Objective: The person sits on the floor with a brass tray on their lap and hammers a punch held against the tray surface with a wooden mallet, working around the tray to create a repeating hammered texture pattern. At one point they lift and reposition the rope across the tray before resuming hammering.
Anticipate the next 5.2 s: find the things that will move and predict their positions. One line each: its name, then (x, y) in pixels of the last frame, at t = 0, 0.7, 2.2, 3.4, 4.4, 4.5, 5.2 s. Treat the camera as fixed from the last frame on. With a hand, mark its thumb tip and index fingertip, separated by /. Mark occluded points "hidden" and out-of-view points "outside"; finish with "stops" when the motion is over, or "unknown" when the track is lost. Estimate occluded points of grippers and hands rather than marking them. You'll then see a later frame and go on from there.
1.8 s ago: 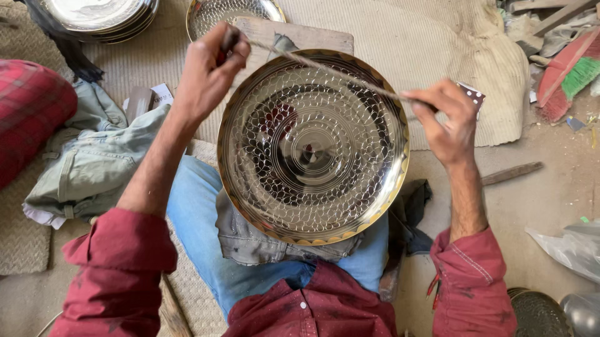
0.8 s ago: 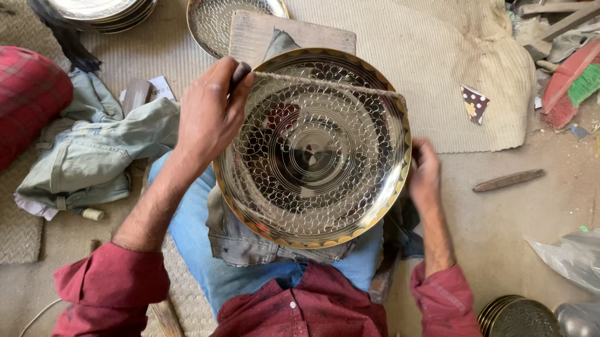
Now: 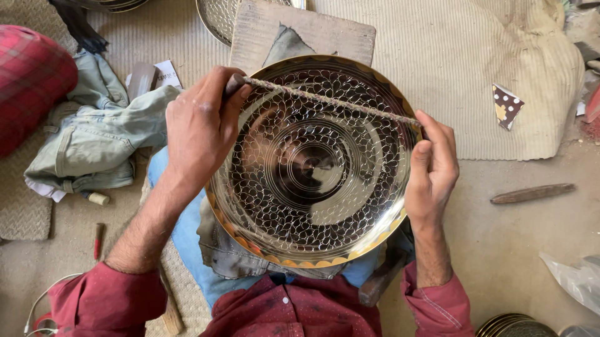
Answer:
metal punch with red band: (233, 85) (219, 118) (322, 170) (357, 193) (339, 178) (341, 179) (362, 202)
dark wooden mallet: (381, 279) (381, 279) (504, 232) (420, 210) (433, 185) (480, 181) (426, 231)
left hand: (248, 83)/(237, 76) (228, 115)/(224, 109) (332, 182)/(334, 151) (338, 205)/(368, 182) (332, 190)/(344, 162) (331, 193)/(346, 165) (344, 214)/(379, 195)
right hand: (423, 141)/(420, 114) (436, 133)/(426, 123) (459, 269)/(468, 240) (429, 245)/(447, 209) (451, 227)/(473, 173) (454, 233)/(501, 183) (409, 260)/(446, 232)

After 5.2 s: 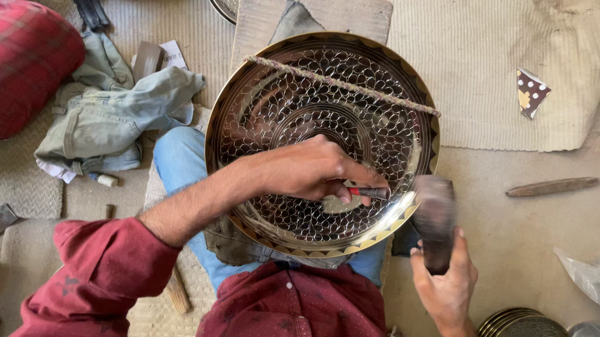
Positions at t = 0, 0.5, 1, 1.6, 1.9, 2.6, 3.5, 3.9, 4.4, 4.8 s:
metal punch with red band: (369, 192) (368, 203) (363, 184) (317, 162) (305, 165) (322, 158) (353, 170) (361, 187) (363, 211) (375, 182)
dark wooden mallet: (436, 223) (420, 231) (415, 201) (429, 131) (380, 147) (409, 151) (452, 166) (456, 208) (402, 233) (422, 239)
left hand: (351, 203)/(388, 185) (350, 213)/(388, 201) (345, 195)/(378, 173) (317, 174)/(320, 153) (313, 176)/(303, 158) (326, 173)/(324, 146) (342, 186)/(360, 155) (345, 199)/(376, 175) (345, 216)/(378, 207) (361, 191)/(396, 176)
right hand: (416, 252)/(457, 225) (405, 252)/(443, 239) (419, 239)/(445, 199) (440, 192)/(472, 120) (439, 190)/(397, 134) (467, 182)/(432, 129) (431, 224)/(461, 165) (407, 247)/(452, 209) (395, 255)/(423, 248) (390, 254)/(437, 235)

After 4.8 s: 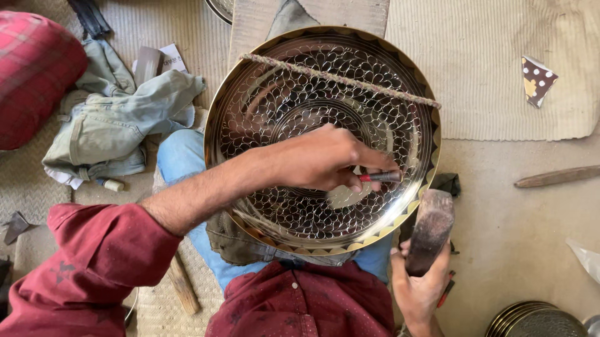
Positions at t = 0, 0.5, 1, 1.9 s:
metal punch with red band: (379, 177) (375, 201) (362, 160) (304, 150)
dark wooden mallet: (428, 233) (424, 228) (454, 168) (383, 137)
left hand: (364, 187)/(400, 171) (356, 206)/(394, 202) (339, 173)/(367, 143) (319, 160)/(304, 139)
right hand: (397, 249)/(444, 229) (414, 250)/(449, 235) (439, 214)/(470, 167) (463, 174)/(410, 116)

